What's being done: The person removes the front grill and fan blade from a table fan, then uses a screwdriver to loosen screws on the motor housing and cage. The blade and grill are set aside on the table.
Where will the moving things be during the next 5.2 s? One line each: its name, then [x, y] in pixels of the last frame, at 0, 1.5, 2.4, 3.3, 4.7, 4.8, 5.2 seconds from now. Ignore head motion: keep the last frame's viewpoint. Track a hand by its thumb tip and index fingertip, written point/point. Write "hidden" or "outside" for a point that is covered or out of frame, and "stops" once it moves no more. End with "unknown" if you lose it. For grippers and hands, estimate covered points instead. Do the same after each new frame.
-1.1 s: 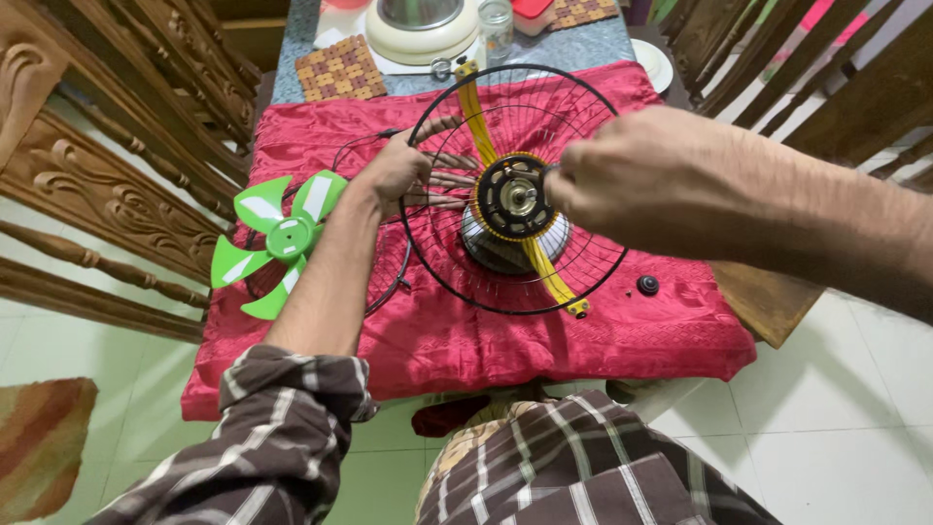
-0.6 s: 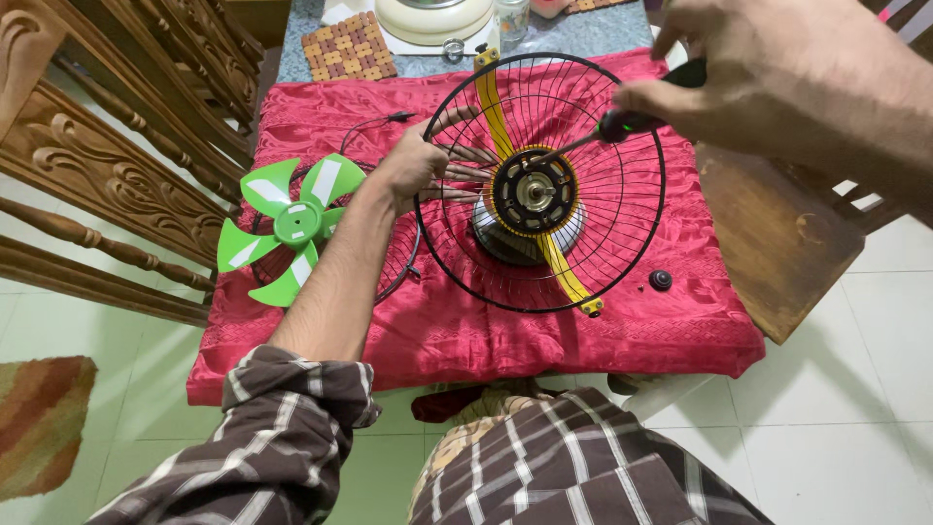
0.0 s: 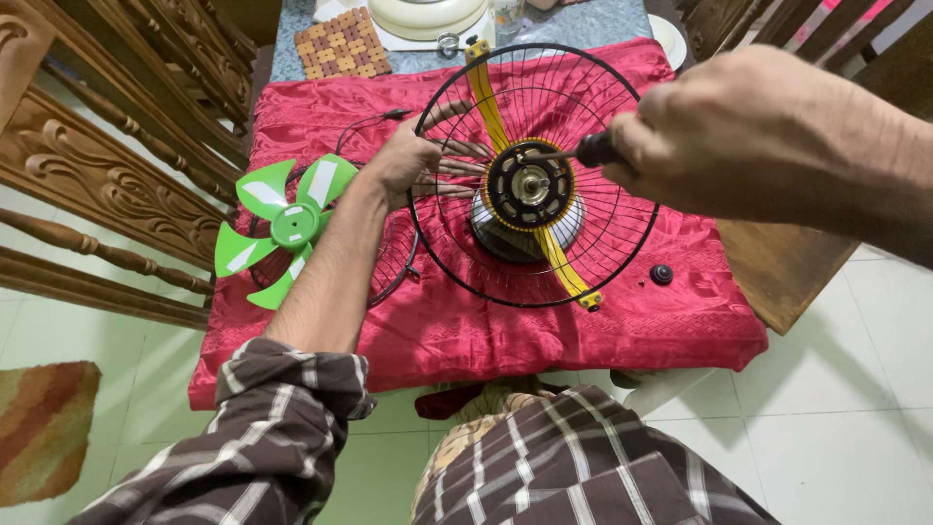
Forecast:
screwdriver with black and green handle: [596, 149] [597, 102] [586, 143] [612, 123] [608, 139] [608, 139] [606, 166]
left hand: [439, 170]/[466, 105] [451, 163]/[462, 108] [446, 167]/[465, 108] [446, 164]/[464, 110] [452, 155]/[464, 111] [445, 163]/[461, 109] [450, 155]/[463, 110]
right hand: [667, 155]/[677, 129] [590, 110]/[604, 35] [583, 154]/[595, 116] [632, 84]/[676, 56] [599, 149]/[626, 73] [636, 131]/[663, 31] [604, 218]/[612, 117]

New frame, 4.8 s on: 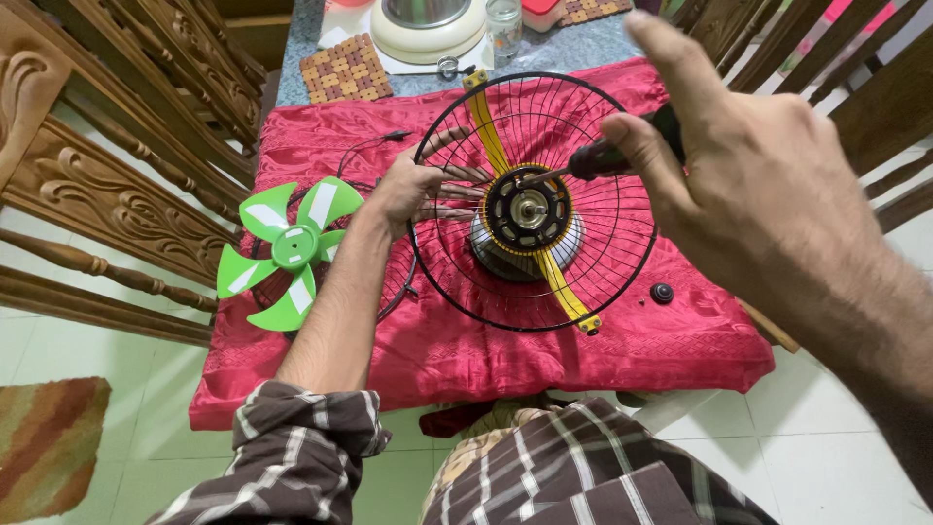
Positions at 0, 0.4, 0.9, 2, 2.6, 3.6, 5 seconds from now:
screwdriver with black and green handle: [595, 159] [592, 186] [588, 182] [614, 193] [626, 187] [671, 213] [617, 268]
left hand: [445, 182]/[461, 130] [450, 174]/[463, 130] [450, 177]/[460, 132] [441, 186]/[463, 130] [445, 176]/[463, 130] [511, 190]/[507, 176] [514, 183]/[513, 186]
right hand: [621, 152]/[645, 57] [591, 235]/[597, 138] [643, 188]/[595, 171] [651, 200]/[690, 183] [650, 175]/[693, 142] [723, 256]/[738, 213] [640, 315]/[649, 290]

